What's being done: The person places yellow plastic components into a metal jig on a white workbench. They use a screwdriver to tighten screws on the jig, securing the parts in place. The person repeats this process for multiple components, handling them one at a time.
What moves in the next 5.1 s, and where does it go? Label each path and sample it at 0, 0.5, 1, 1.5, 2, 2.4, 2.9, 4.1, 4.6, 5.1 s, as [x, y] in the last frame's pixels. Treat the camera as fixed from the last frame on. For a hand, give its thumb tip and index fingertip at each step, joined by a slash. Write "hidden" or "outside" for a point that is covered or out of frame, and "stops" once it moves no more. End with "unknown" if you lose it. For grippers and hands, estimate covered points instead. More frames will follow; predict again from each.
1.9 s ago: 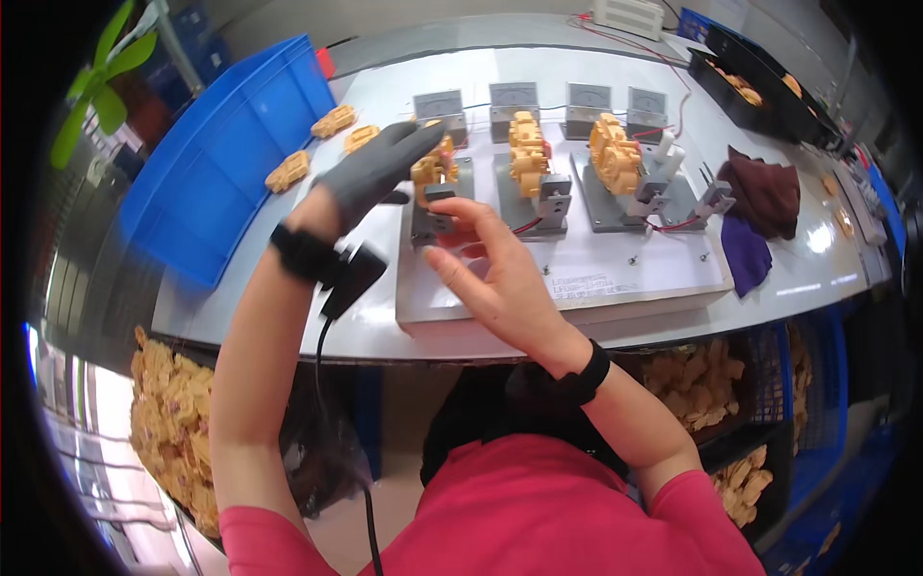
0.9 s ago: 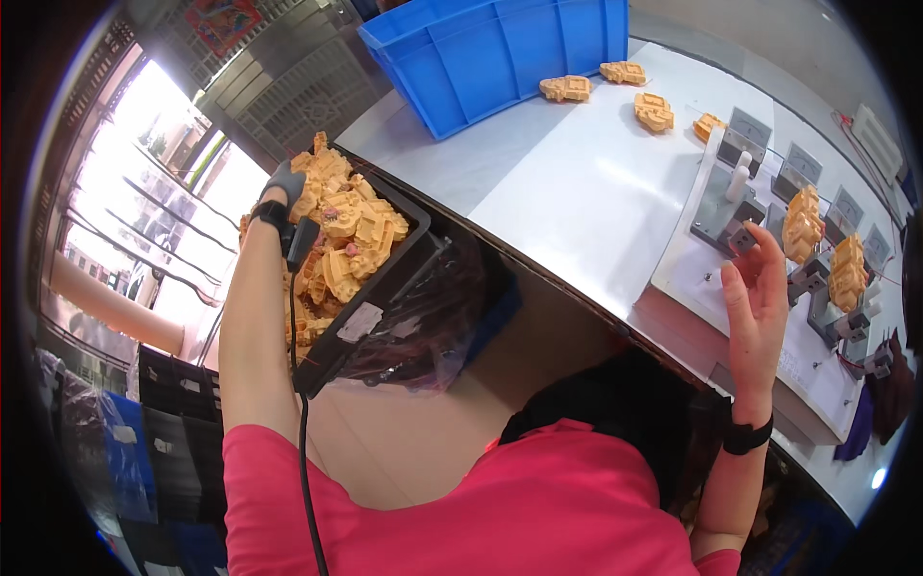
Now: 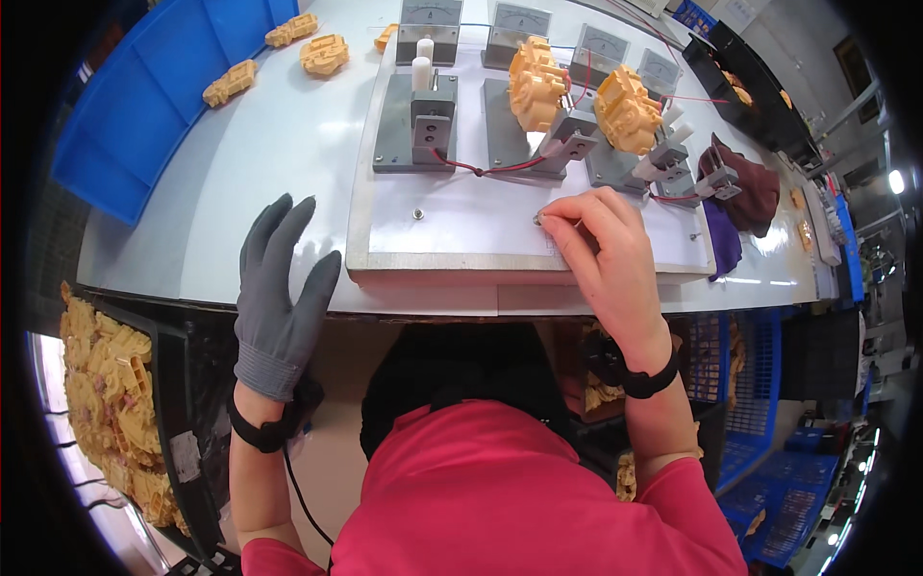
left hand: [326, 260]/[306, 203] [344, 239]/[336, 198] [351, 238]/[340, 199] [354, 235]/[342, 199] [354, 235]/[343, 200] [350, 234]/[344, 201] [349, 234]/[344, 203] [339, 250]/[318, 215] [345, 252]/[316, 215] [337, 255]/[318, 218]

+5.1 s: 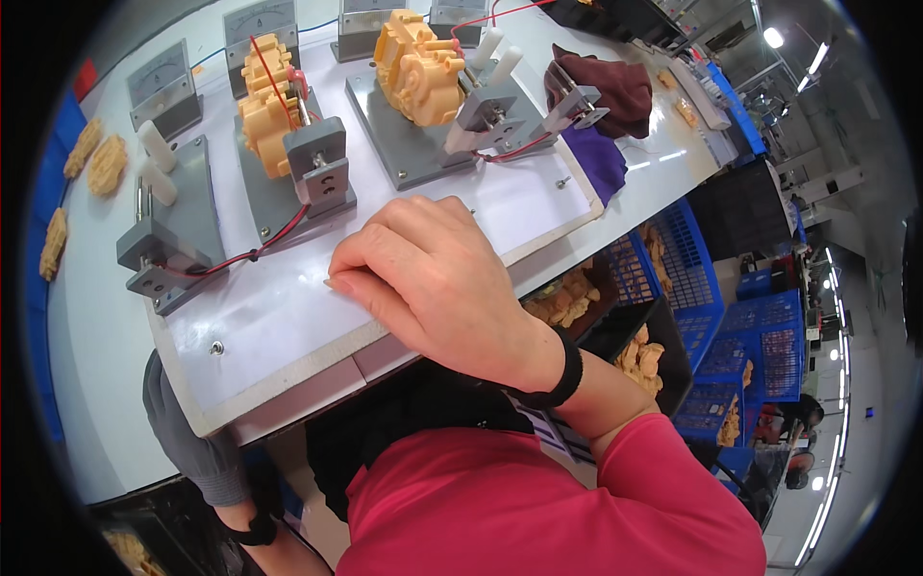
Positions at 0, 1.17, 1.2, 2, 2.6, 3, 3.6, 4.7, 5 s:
right hand: [346, 278]/[354, 271] [346, 282]/[350, 268] [346, 283]/[350, 269] [367, 280]/[356, 267] [367, 282]/[356, 268] [362, 290]/[359, 276] [342, 303]/[360, 286] [345, 296]/[347, 277] [346, 293]/[347, 277]

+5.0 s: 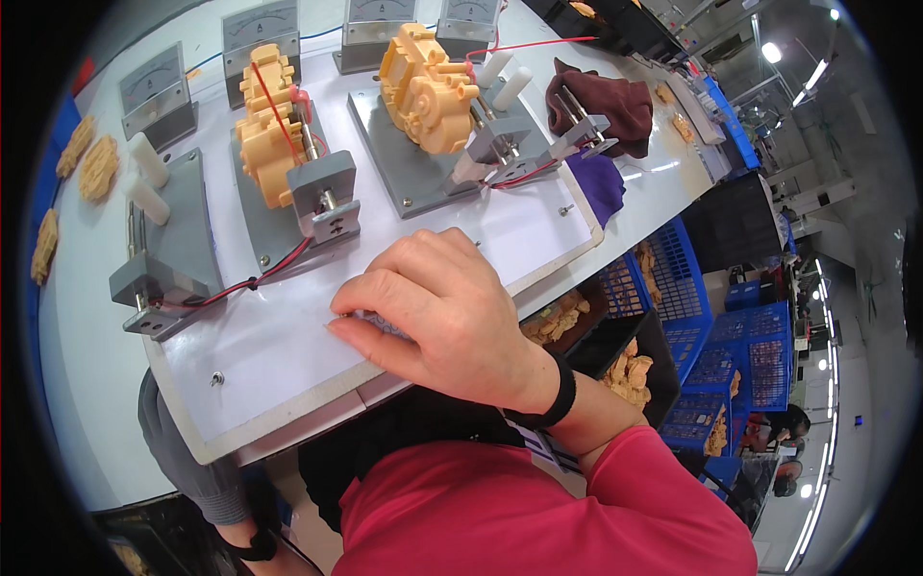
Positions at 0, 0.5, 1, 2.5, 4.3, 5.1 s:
yellow plastic gearbox: [270, 127] [270, 127] [270, 127] [270, 127] [384, 140] [578, 280]
left hand: [199, 402]/[168, 371] [197, 403]/[168, 371] [199, 403]/[171, 370] [187, 403]/[161, 361] [552, 314]/outside [407, 490]/[398, 415]
right hand: [347, 322]/[349, 308] [352, 316]/[353, 306] [359, 309]/[359, 302] [359, 301]/[361, 281] [475, 447]/[502, 234] [589, 280]/[578, 289]

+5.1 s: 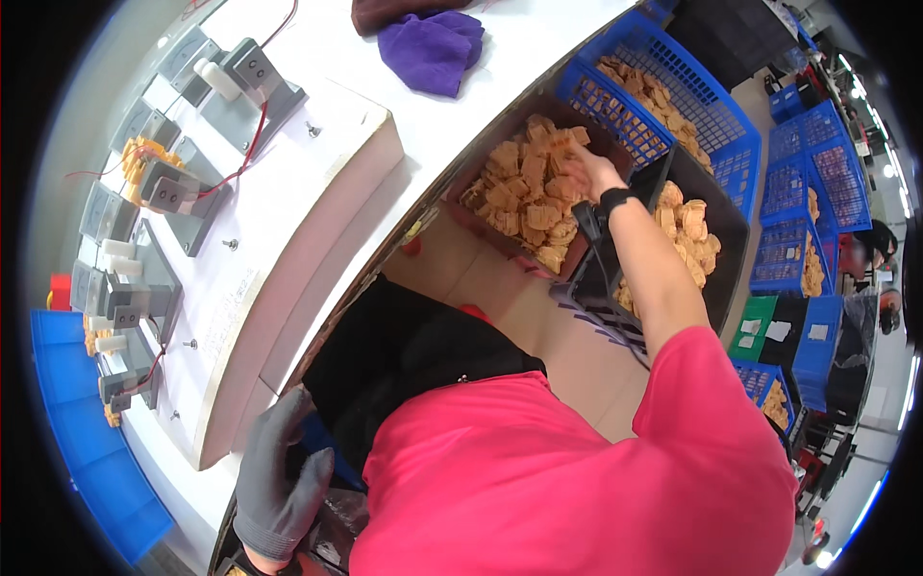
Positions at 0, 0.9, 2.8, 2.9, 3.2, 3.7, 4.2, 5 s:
left hand: [323, 462]/[293, 397] [204, 477]/[178, 468] [207, 465]/[192, 439] [207, 465]/[192, 439] [196, 472]/[180, 448] [120, 227]/[130, 142] [131, 226]/[156, 120] [121, 235]/[141, 125]
right hand: [573, 142]/[571, 156] [342, 164]/[321, 147] [269, 246]/[257, 235] [269, 245]/[257, 236] [253, 244]/[230, 205] [200, 222]/[176, 175] [201, 225]/[174, 149] [192, 235]/[173, 173]

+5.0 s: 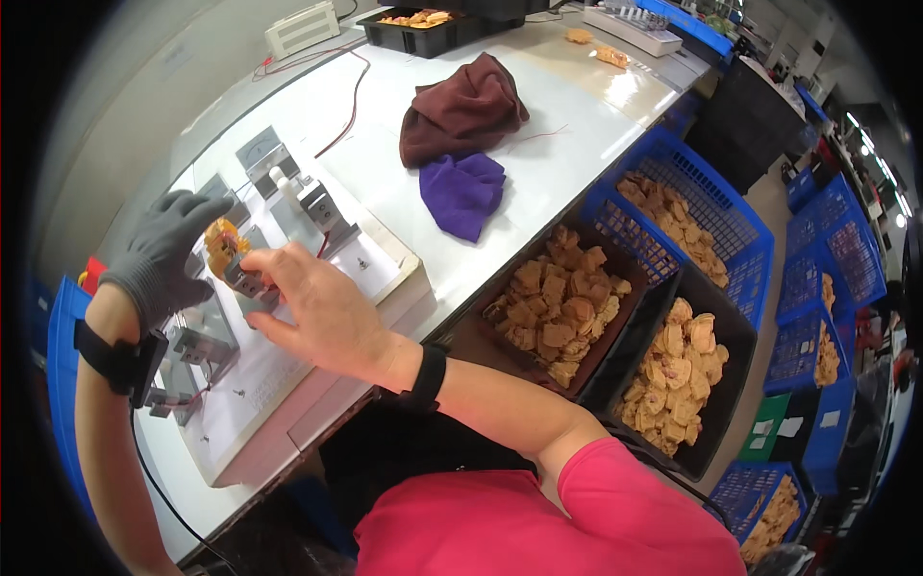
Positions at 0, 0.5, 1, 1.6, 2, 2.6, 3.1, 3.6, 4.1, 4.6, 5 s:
left hand: [195, 282]/[228, 203] [194, 288]/[224, 212] [193, 298]/[221, 212] [202, 288]/[236, 207] [200, 289]/[230, 205] [189, 293]/[220, 207] [189, 294]/[221, 214] [174, 303]/[189, 217] [160, 350]/[152, 291] [164, 360]/[152, 311] [157, 368]/[148, 315]
right hand: [265, 313]/[259, 263] [296, 333]/[301, 325] [297, 328]/[301, 321] [301, 324]/[307, 318] [303, 324]/[308, 318] [296, 332]/[300, 324] [299, 330]/[303, 324] [310, 329]/[310, 323] [325, 315]/[324, 307] stops

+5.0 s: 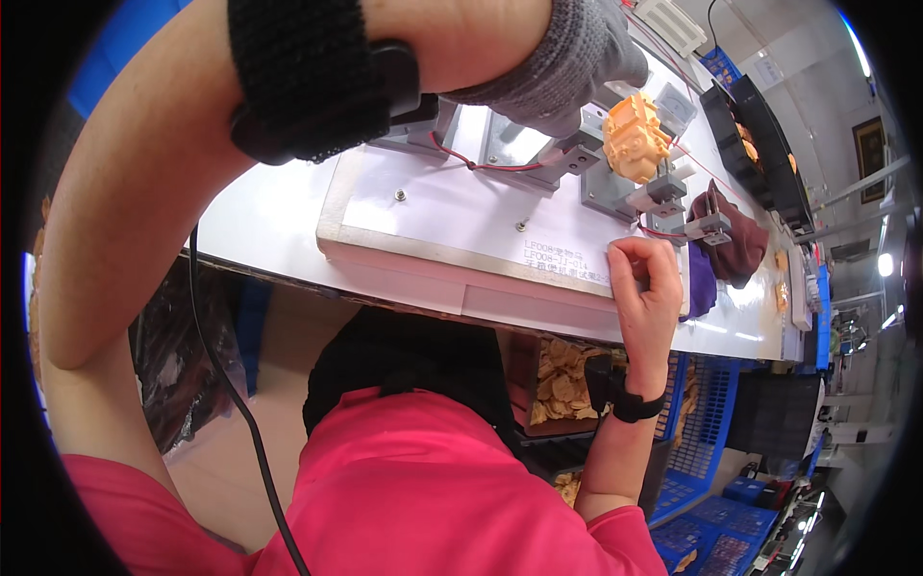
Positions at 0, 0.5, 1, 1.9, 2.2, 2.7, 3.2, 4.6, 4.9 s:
yellow plastic gearbox: [636, 138] [636, 138] [636, 138] [636, 138] [636, 138] [636, 138] [642, 140] outside hidden
left hand: [574, 115]/[591, 66] [588, 117]/[610, 67] [599, 127]/[628, 70] [602, 109]/[672, 96] [585, 105]/[658, 92] [588, 106]/[659, 91] [606, 114]/[674, 107] [324, 7]/outside unknown
right hand: [613, 254]/[620, 252] [613, 255]/[619, 250] [608, 253]/[617, 250] [603, 251]/[613, 252] [602, 250]/[612, 253] [607, 244]/[611, 247] [608, 245]/[613, 248] [651, 217]/[665, 193] [650, 214]/[669, 186]

